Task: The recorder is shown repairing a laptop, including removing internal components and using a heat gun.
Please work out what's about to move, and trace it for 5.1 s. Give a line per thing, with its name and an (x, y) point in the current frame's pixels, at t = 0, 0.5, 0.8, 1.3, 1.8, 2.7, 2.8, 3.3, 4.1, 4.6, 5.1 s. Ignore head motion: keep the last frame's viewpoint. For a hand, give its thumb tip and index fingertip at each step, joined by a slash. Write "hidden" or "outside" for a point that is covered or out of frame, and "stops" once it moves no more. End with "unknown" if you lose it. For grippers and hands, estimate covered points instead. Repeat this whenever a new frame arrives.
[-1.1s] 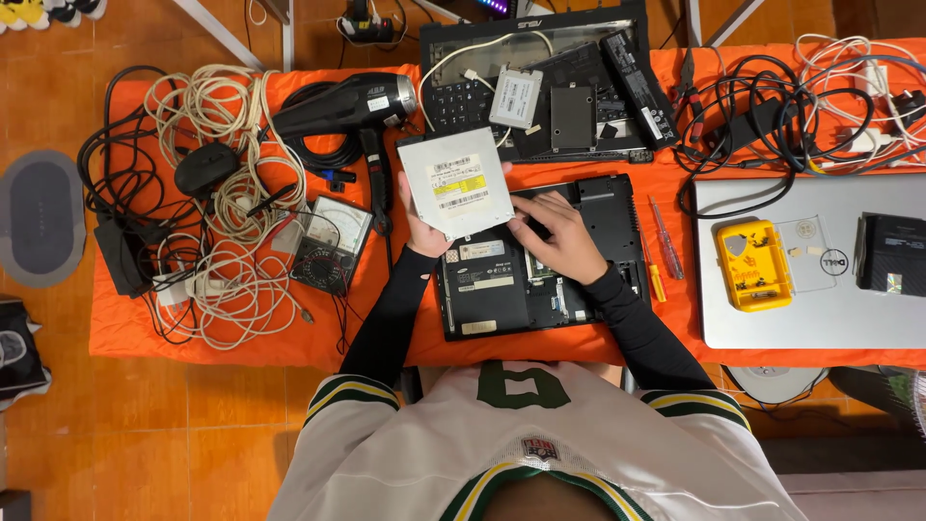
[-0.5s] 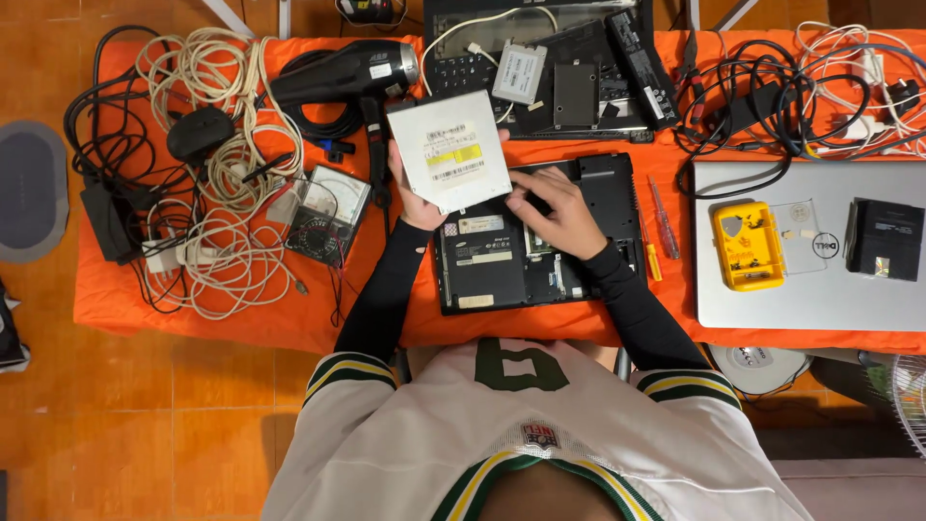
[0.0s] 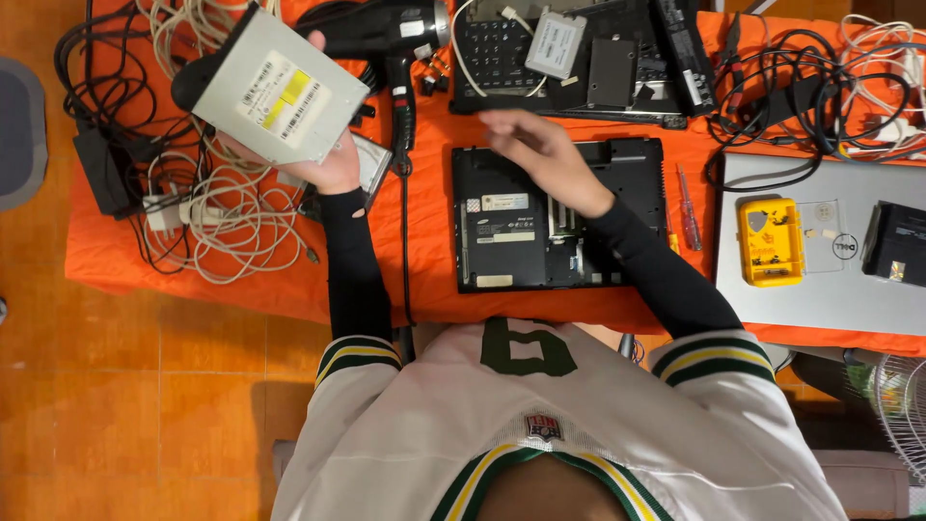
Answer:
silver optical drive with yellow label: (281, 94) (274, 111) (279, 111) (256, 114) (390, 90) (441, 113) (443, 111) (446, 114) (456, 126) (473, 134) (478, 133)
black hair dryer: (388, 29) (387, 26) (382, 25) (495, 13) (600, 165) (587, 201) (588, 202) (596, 202) (614, 193) (633, 188) (634, 195)
left hand: (234, 141)/(251, 55) (224, 167)/(221, 82) (228, 166)/(216, 83) (209, 171)/(206, 76) (322, 108)/(389, 44) (410, 149)/(440, 73) (413, 150)/(443, 73) (410, 144)/(448, 72) (419, 154)/(465, 87) (441, 166)/(478, 85) (445, 166)/(482, 86)
right hand: (502, 141)/(488, 118) (399, 102)/(411, 90) (386, 93)/(392, 95) (480, 129)/(492, 88) (563, 209)/(564, 225) (563, 237)/(562, 241) (563, 238)/(563, 241) (565, 241)/(562, 242) (582, 228)/(576, 226) (599, 227)/(590, 229) (595, 231)/(589, 229)

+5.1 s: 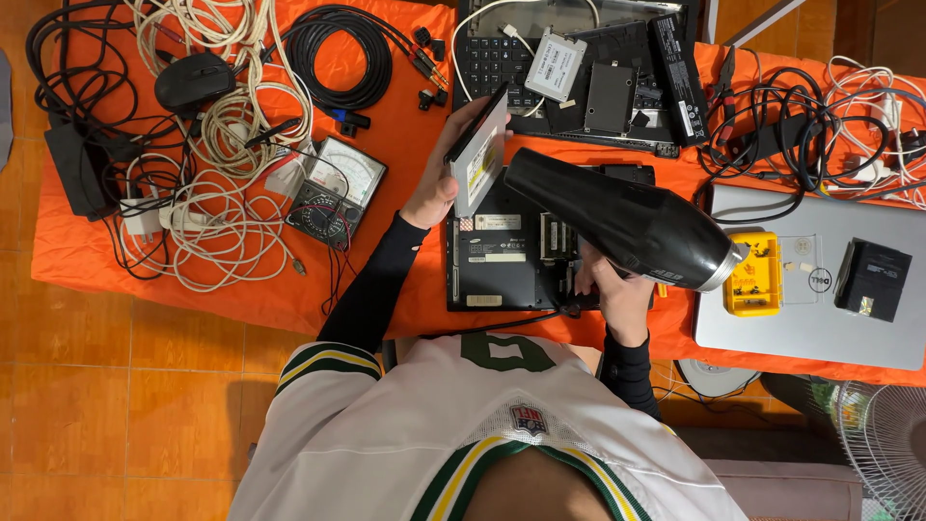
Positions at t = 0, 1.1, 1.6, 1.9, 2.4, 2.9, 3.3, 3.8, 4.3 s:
silver optical drive with yellow label: (480, 151) (446, 135) (445, 133) (446, 135) (449, 134) (449, 135) (449, 135) (448, 136) (425, 144)
left hand: (446, 184)/(486, 101) (387, 145)/(459, 94) (385, 143)/(458, 91) (387, 142)/(459, 92) (391, 142)/(462, 93) (392, 143)/(462, 93) (392, 144)/(462, 94) (393, 144)/(462, 95) (363, 146)/(447, 98)

